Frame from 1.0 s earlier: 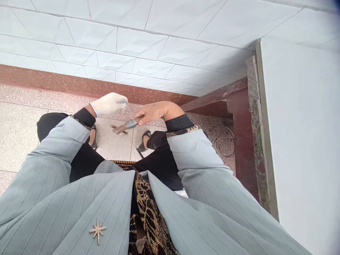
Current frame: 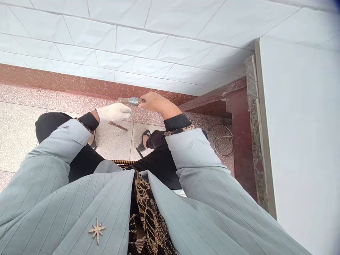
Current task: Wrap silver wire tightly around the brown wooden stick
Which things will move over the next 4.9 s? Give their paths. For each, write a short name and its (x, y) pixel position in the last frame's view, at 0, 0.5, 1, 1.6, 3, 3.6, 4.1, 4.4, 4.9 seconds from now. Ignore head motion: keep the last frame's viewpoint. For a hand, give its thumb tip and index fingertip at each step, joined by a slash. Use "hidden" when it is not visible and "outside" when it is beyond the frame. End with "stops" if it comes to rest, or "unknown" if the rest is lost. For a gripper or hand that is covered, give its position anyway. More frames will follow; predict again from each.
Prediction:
forked brown wooden stick with wire wrapping: (140, 102) (139, 116) (149, 87) (139, 121) (135, 120) (147, 88) (143, 99) (136, 119) (151, 88)
silver wire coil: (129, 114) (127, 107) (129, 109) (125, 105) (123, 102) (128, 109) (128, 111) (126, 107) (129, 111)
thin dark brown stick: (118, 126) (112, 125) (119, 130) (114, 122) (116, 118) (115, 128) (114, 128) (110, 120) (115, 125)
left hand: (128, 116)/(126, 120) (127, 109)/(126, 112) (128, 112)/(127, 115) (124, 106)/(124, 109) (121, 102)/(122, 103) (129, 109)/(128, 114) (127, 112)/(126, 116) (124, 107)/(125, 109) (129, 113)/(129, 116)
right hand: (139, 107)/(141, 107) (137, 125)/(139, 123) (141, 91)/(146, 92) (141, 128)/(144, 126) (138, 125)/(142, 125) (141, 79)/(142, 90) (141, 103)/(143, 103) (138, 124)/(140, 125) (143, 83)/(149, 91)

